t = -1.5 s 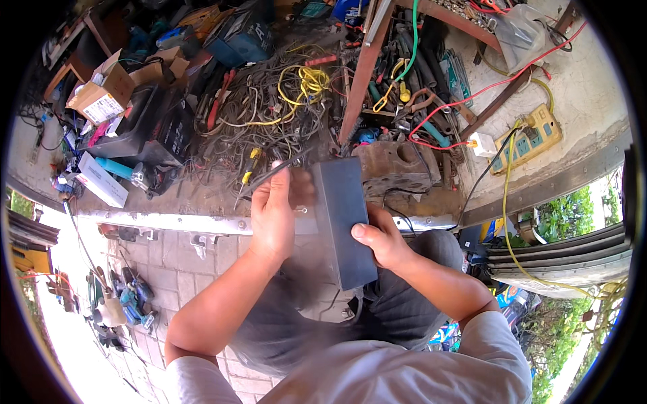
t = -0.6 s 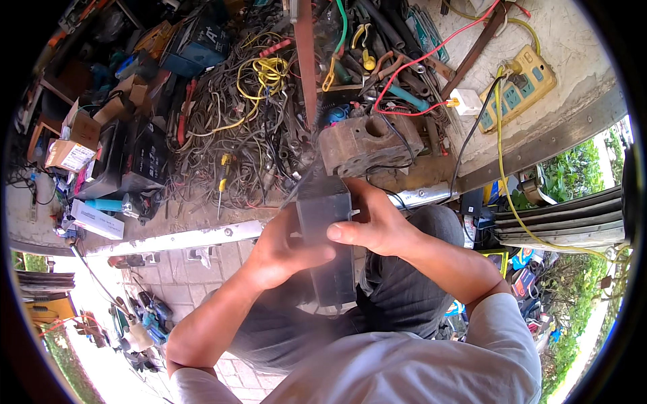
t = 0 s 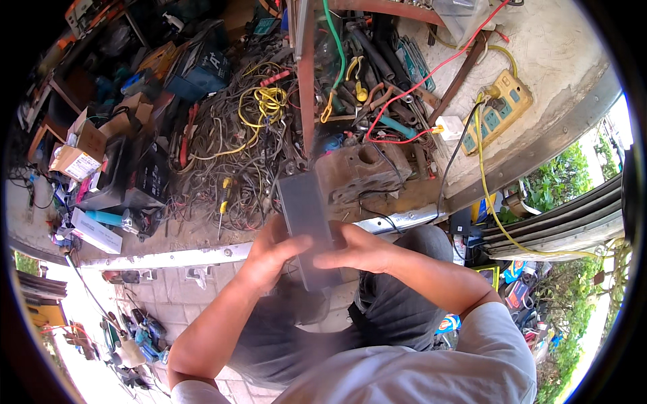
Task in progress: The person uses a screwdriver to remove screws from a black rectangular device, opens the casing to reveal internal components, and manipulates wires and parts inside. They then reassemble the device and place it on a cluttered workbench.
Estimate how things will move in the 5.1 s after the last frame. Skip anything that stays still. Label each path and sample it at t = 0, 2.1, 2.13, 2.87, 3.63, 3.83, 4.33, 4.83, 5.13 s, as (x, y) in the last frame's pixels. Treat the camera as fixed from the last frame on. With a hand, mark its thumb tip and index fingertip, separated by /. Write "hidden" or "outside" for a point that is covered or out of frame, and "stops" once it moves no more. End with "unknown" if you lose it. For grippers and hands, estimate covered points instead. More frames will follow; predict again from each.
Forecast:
black rectangular charger: (308, 230) (294, 209) (296, 211) (295, 220) (297, 214) (286, 203) (269, 183) (273, 192) (302, 216)
yellow and black screwdriver: hidden (407, 78) (419, 81) (325, 185) (340, 164) (411, 140) (323, 215) (374, 185) (333, 145)
left hand: (310, 244)/(306, 214) (291, 209)/(306, 205) (292, 210)/(307, 206) (309, 230)/(287, 196) (308, 220)/(283, 187) (277, 200)/(271, 189) (259, 187)/(252, 179) (254, 193)/(249, 184) (304, 222)/(296, 198)
right hand: (318, 258)/(307, 231) (433, 60)/(429, 62) (450, 62)/(443, 62) (348, 222)/(349, 191) (355, 213)/(359, 186) (401, 216)/(385, 180) (347, 255)/(353, 239) (360, 244)/(360, 233) (315, 207)/(318, 186)

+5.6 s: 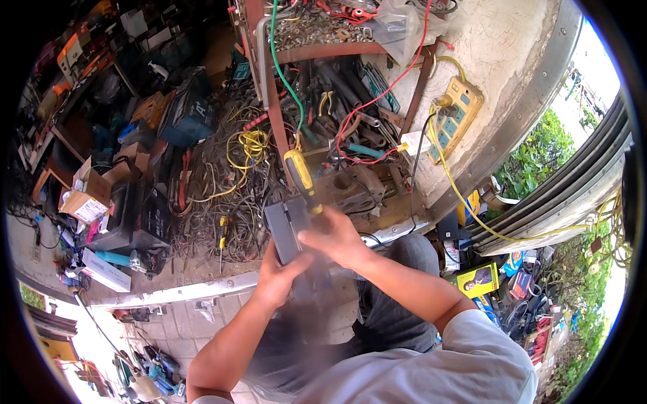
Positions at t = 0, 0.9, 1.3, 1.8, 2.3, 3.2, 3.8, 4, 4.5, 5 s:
black rectangular charger: (297, 240) (277, 234) (273, 220) (253, 210) (295, 202) (279, 237) (278, 244) (277, 243) (276, 241) (289, 226)
yellow and black screwdriver: (304, 184) (347, 198) (359, 262) (170, 360) (173, 386) hidden hidden hidden hidden hidden
left hand: (308, 256)/(294, 232) (280, 239)/(282, 224) (274, 223)/(267, 216) (258, 213)/(254, 193) (281, 210)/(282, 202) (248, 228)/(286, 211) (245, 235)/(292, 216) (243, 234)/(287, 215) (239, 223)/(279, 209) (258, 215)/(286, 206)
right hand: (302, 232)/(303, 216) (350, 211)/(333, 198) (340, 261)/(343, 261) (137, 330)/(112, 275) (303, 238)/(297, 199) (343, 218)/(327, 187) (334, 233)/(329, 178) (336, 230)/(327, 181) (328, 226)/(321, 186) (317, 225)/(319, 186)

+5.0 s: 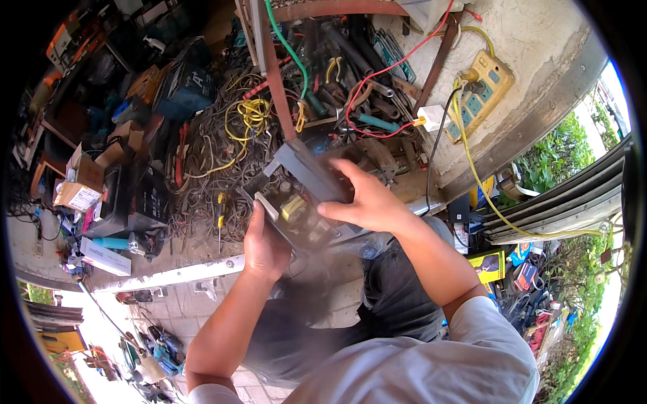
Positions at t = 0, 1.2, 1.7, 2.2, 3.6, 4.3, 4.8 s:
black rectangular charger: (291, 207) (341, 160) (338, 159) (338, 159) (335, 163) (335, 154) (338, 159)
black power cord with plug: (433, 157) (433, 150) (444, 186) (379, 220) (383, 208) (377, 197) (370, 214)
left hand: (256, 196)/(289, 184) (325, 184)/(327, 194) (280, 187)/(283, 195) (298, 200)/(300, 200) (311, 211)/(309, 189) (353, 184)/(361, 170) (335, 227)/(334, 209)
right hand: (323, 208)/(327, 162) (477, 80)/(475, 91) (493, 129)/(488, 144) (464, 230)/(468, 243) (386, 183)/(386, 175) (382, 207)/(377, 186) (378, 192)/(365, 194)

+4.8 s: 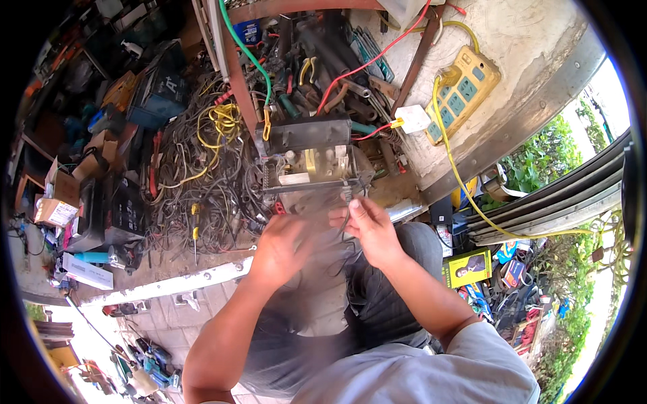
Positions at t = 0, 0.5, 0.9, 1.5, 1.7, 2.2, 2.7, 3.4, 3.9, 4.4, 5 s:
yellow and black handled pliers: (307, 71) (307, 71) (307, 71) (307, 71) (307, 71) (307, 71) (318, 73) (348, 208) (351, 268) (395, 208) (387, 213)
black power cord with plug: (347, 222) (347, 225) (350, 224) (345, 222) (345, 222) (345, 222) (345, 222) hidden hidden (353, 207) (349, 207)
left hand: (310, 237)/(309, 218) (325, 203)/(332, 166) (325, 216)/(334, 176) (298, 264)/(293, 240) (282, 279)/(276, 258) (316, 283)/(310, 261) (309, 295)/(311, 268) (302, 238)/(316, 214) (344, 253)/(342, 258) (345, 211)/(344, 206) (345, 216)/(343, 209)
right hand: (355, 200)/(342, 201) (364, 169)/(353, 173) (346, 206)/(344, 207) (361, 221)/(365, 200) (388, 219)/(384, 209) (303, 71)/(311, 75) (319, 75)/(323, 74) (379, 199)/(370, 198) (353, 296)/(343, 282) (415, 222)/(404, 207) (410, 229)/(391, 219)

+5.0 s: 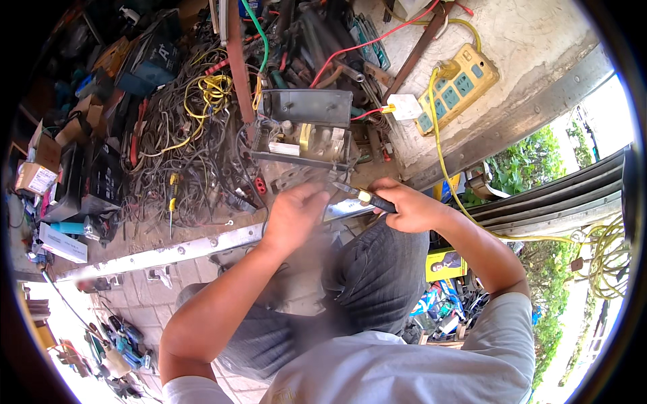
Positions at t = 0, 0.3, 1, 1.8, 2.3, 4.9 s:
yellow and black handled pliers: (368, 197) (364, 197) (361, 198) (353, 197) (357, 195) (381, 181)
left hand: (325, 197)/(323, 190) (324, 195)/(320, 182) (317, 196)/(318, 185) (314, 191)/(312, 185) (311, 191)/(308, 186) (303, 192)/(302, 169)
right hand: (391, 215)/(372, 204) (387, 220)/(369, 209) (380, 219)/(366, 200) (357, 213)/(358, 188) (359, 210)/(360, 191) (478, 282)/(482, 279)

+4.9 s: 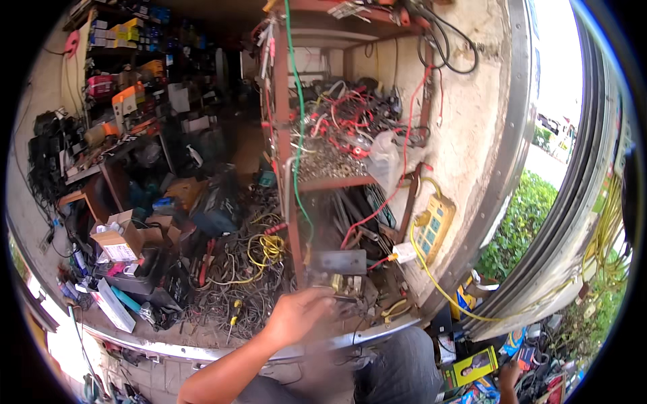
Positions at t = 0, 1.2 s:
left hand: (328, 307)/(328, 297) (203, 216)/(198, 209)
right hand: (509, 363)/(513, 360) (377, 343)/(370, 334)

